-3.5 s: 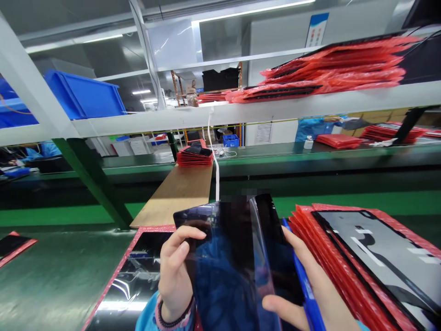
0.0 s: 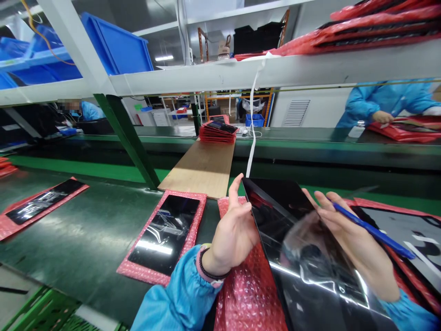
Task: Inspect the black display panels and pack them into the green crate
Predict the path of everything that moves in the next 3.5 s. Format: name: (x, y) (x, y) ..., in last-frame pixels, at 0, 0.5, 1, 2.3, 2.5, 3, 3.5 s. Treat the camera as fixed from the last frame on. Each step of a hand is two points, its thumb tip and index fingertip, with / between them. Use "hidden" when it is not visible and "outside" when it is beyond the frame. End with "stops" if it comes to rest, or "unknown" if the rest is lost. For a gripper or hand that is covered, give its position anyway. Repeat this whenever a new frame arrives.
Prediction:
black display panel with clear film: (314, 267) (289, 274) (262, 252) (249, 245) (207, 224) (160, 230) (167, 229)
pink bubble wrap sleeve: (252, 285) (252, 285) (252, 285) (265, 270) (213, 244) (163, 242) (170, 241)
blue pen: (373, 231) (349, 229) (314, 227) (331, 235) (334, 235) (332, 235) (338, 269)
left hand: (251, 202)/(241, 175) (252, 204)/(237, 179) (236, 209)/(229, 195) (228, 228)/(228, 202) (189, 214)/(194, 191) (151, 222)/(162, 205) (176, 217)/(176, 202)
right hand: (320, 206)/(327, 192) (317, 209)/(320, 195) (299, 216)/(296, 215) (315, 221)/(313, 216) (317, 221)/(315, 217) (315, 221)/(315, 217) (307, 242)/(290, 247)

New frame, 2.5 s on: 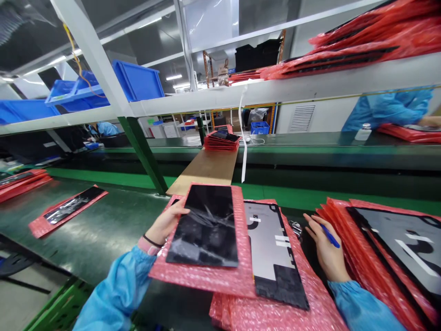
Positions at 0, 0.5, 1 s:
black display panel with clear film: (207, 222) (167, 230) (173, 229)
pink bubble wrap sleeve: (208, 235) (169, 238) (175, 237)
blue pen: (329, 235) (326, 235) (318, 259)
left hand: (191, 213)/(196, 194) (160, 222)/(169, 208) (181, 218)/(181, 205)
right hand: (311, 222)/(311, 218) (309, 222)/(310, 219) (291, 235)/(279, 242)

